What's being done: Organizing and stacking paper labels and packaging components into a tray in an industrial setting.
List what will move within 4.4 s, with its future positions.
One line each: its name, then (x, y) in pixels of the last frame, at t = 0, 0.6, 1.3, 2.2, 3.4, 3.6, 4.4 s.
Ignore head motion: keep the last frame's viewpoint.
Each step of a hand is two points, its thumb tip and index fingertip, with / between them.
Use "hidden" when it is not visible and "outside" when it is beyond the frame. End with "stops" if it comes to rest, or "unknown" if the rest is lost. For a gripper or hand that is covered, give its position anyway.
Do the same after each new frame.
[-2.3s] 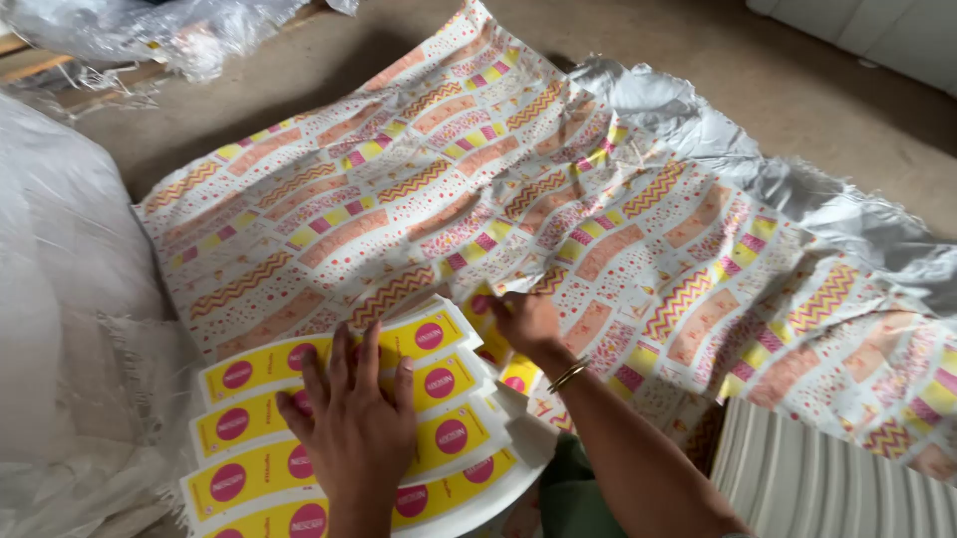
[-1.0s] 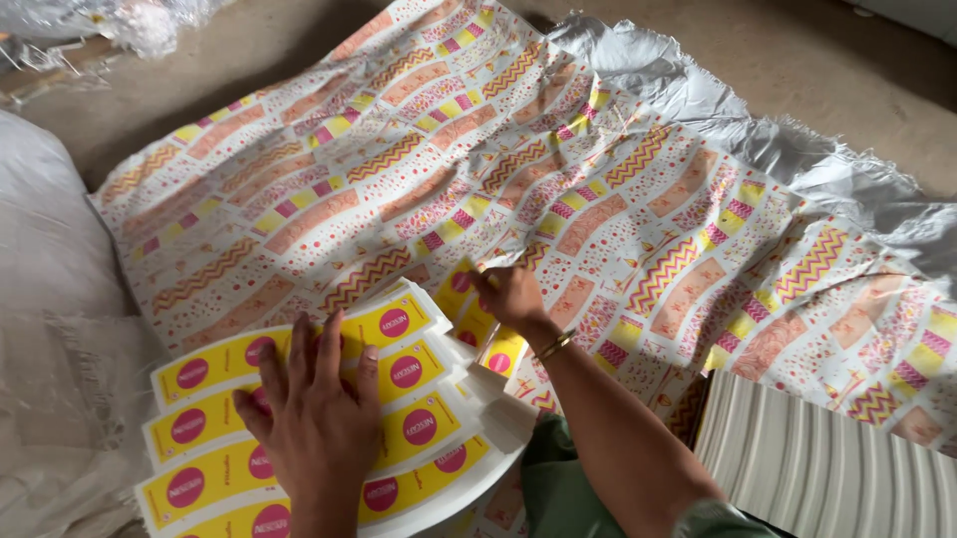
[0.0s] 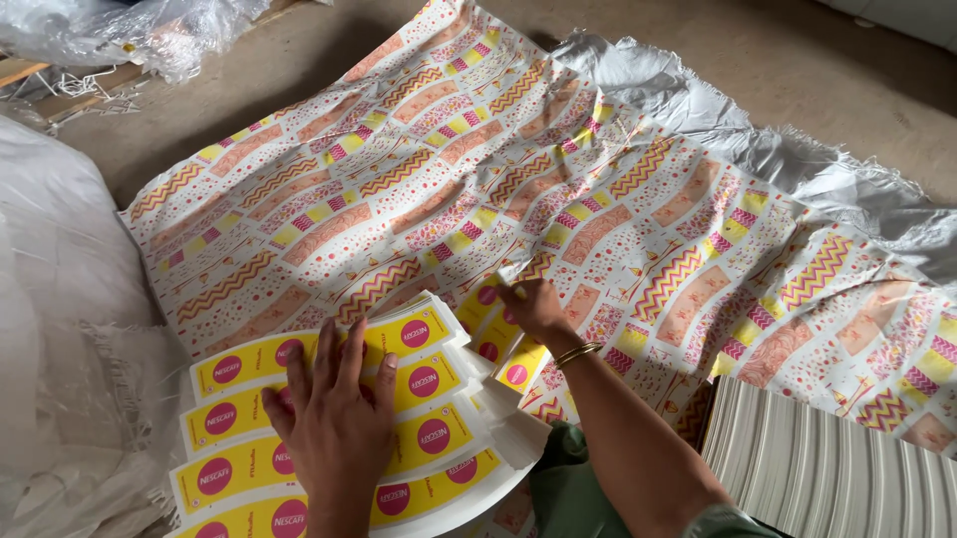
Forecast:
bunch of yellow and pink paper labels: (501, 332) (503, 332) (526, 334) outside outside outside outside
left hand: (391, 362)/(354, 324) (398, 360)/(363, 322) (397, 357)/(362, 316) (392, 363)/(370, 338) unknown
right hand: (497, 291)/(504, 299) (502, 289)/(507, 302) (565, 268)/(555, 282) outside outside outside outside

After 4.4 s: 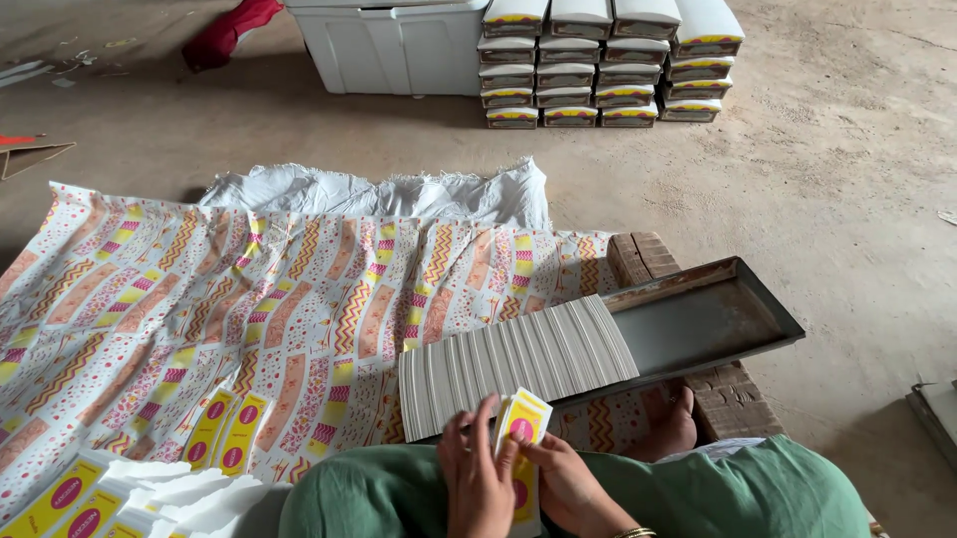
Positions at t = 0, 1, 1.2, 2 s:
bunch of yellow and pink paper labels: (522, 456) (629, 442) (782, 513) (768, 509)
left hand: (511, 457)/(494, 402) (590, 458)/(594, 431) (709, 481)/(727, 465) (713, 497)/(705, 446)
right hand: (523, 435)/(507, 433) (674, 451)/(681, 430) outside/(863, 489) outside/(797, 504)

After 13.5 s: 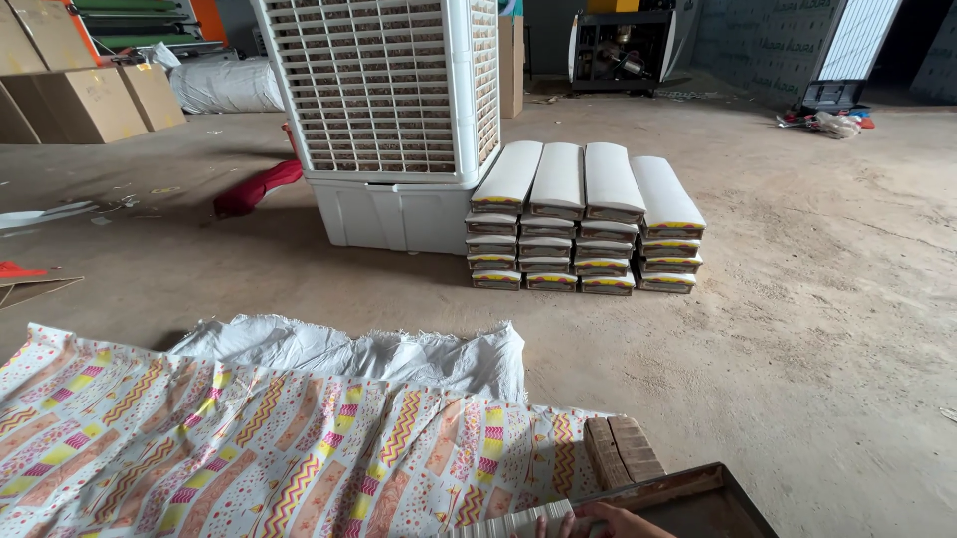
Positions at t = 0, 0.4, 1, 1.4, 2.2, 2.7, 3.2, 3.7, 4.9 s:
bunch of yellow and pink paper labels: (559, 519) (566, 524) outside outside outside outside hidden hidden hidden
right hand: (590, 535)/(572, 514) outside/(578, 516) outside/(589, 517) outside/(585, 515) outside/(574, 510) outside outside outside outside

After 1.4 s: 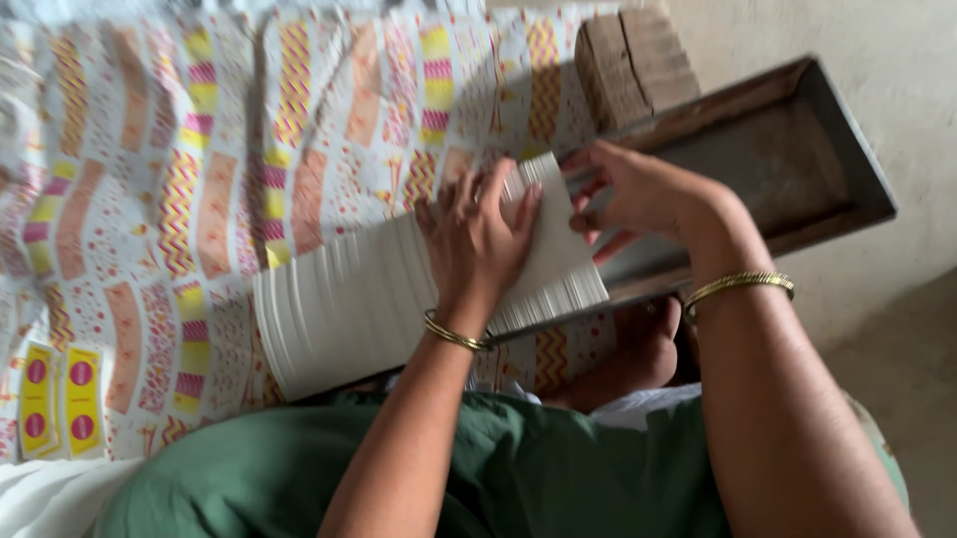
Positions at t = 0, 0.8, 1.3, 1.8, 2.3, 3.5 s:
bunch of yellow and pink paper labels: (568, 232) (563, 237) (576, 254) hidden hidden hidden
bunch of yellow and pink paper labels: (60, 400) (60, 400) (60, 400) (60, 400) (60, 400) outside
left hand: (538, 190)/(508, 162) (575, 250)/(513, 177) (539, 340)/(531, 272) outside outside outside
right hand: (569, 224)/(563, 174) (561, 222)/(546, 170) (580, 246)/(573, 212) (603, 233)/(592, 218) (413, 247)/(398, 242) (10, 313)/(40, 334)

